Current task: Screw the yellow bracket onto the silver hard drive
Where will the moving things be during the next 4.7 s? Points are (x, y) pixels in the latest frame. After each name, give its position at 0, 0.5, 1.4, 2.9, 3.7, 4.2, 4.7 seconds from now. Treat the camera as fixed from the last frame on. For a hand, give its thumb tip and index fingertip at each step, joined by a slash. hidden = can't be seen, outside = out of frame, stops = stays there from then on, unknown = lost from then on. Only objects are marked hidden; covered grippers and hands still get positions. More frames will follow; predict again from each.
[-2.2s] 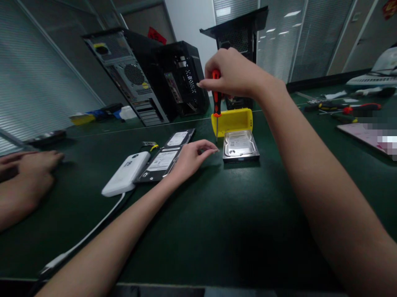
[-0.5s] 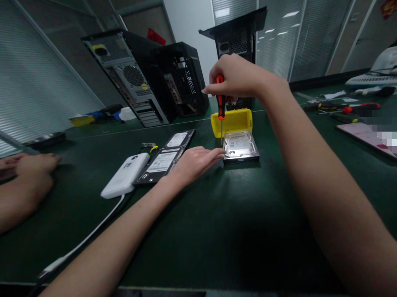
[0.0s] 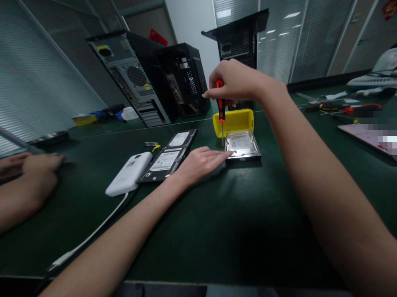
red and black screwdriver: (222, 113) (220, 114) (223, 111) (222, 114) (221, 120) (218, 122) (219, 123)
left hand: (220, 161)/(232, 155) (221, 163)/(229, 158) (220, 170)/(225, 167) (222, 160)/(225, 159) (227, 162)/(226, 157) stops
right hand: (206, 98)/(216, 101) (204, 99)/(214, 102) (207, 94)/(216, 99) (207, 101)/(218, 104) (207, 106)/(215, 108) (203, 110)/(210, 111) (204, 110)/(210, 110)

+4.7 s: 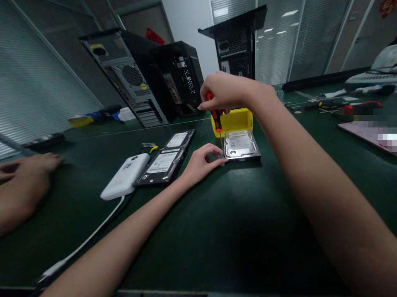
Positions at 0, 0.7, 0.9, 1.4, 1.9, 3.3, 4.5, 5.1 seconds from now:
red and black screwdriver: (217, 123) (216, 124) (217, 124) (216, 125) (214, 126) (210, 127) stops
right hand: (202, 110)/(208, 110) (199, 113)/(208, 113) (208, 113)/(211, 115) (207, 115)/(201, 115) (198, 119)/(202, 117) (193, 124)/(194, 120) stops

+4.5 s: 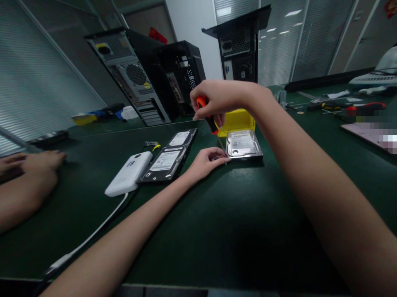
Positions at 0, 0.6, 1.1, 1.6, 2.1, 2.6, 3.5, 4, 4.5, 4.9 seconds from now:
right hand: (196, 121)/(200, 118) (198, 122)/(199, 119) (197, 123)/(198, 119) (201, 114)/(203, 116) (197, 117)/(202, 116) (204, 110)/(201, 116) (200, 114)/(209, 115) stops

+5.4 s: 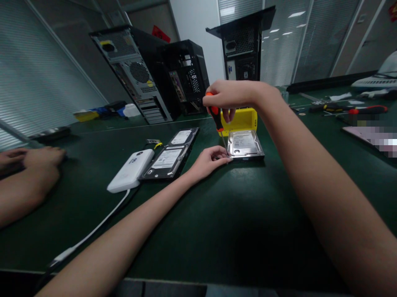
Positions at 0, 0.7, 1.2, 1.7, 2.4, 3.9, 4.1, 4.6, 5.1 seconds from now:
right hand: (206, 105)/(213, 112) (201, 108)/(209, 114) (199, 109)/(208, 113) (200, 109)/(208, 113) (198, 110)/(207, 113) (197, 109)/(207, 112) (197, 109)/(207, 113) (197, 110)/(206, 112) (202, 110)/(208, 112)

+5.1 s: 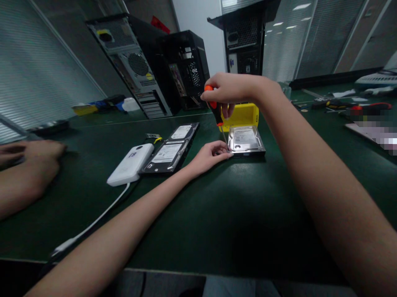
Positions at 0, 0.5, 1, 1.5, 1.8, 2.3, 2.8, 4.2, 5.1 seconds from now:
right hand: (202, 103)/(209, 106) (200, 105)/(212, 106) (200, 105)/(214, 106) (200, 107)/(214, 107) (200, 107)/(215, 106) (200, 106)/(208, 106) (205, 100)/(205, 105) (193, 107)/(209, 107) (194, 107)/(209, 107)

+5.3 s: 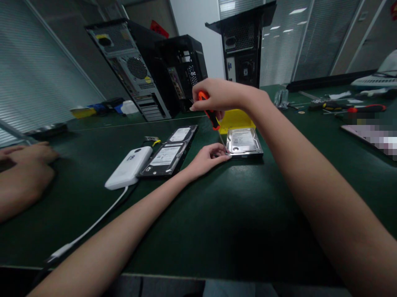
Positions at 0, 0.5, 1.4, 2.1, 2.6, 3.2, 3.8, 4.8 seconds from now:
right hand: (193, 111)/(199, 109) (195, 110)/(195, 105) (191, 109)/(201, 111) (197, 107)/(199, 108) (195, 106)/(199, 107) (195, 107)/(199, 107) (194, 107)/(199, 108) (200, 102)/(205, 111)

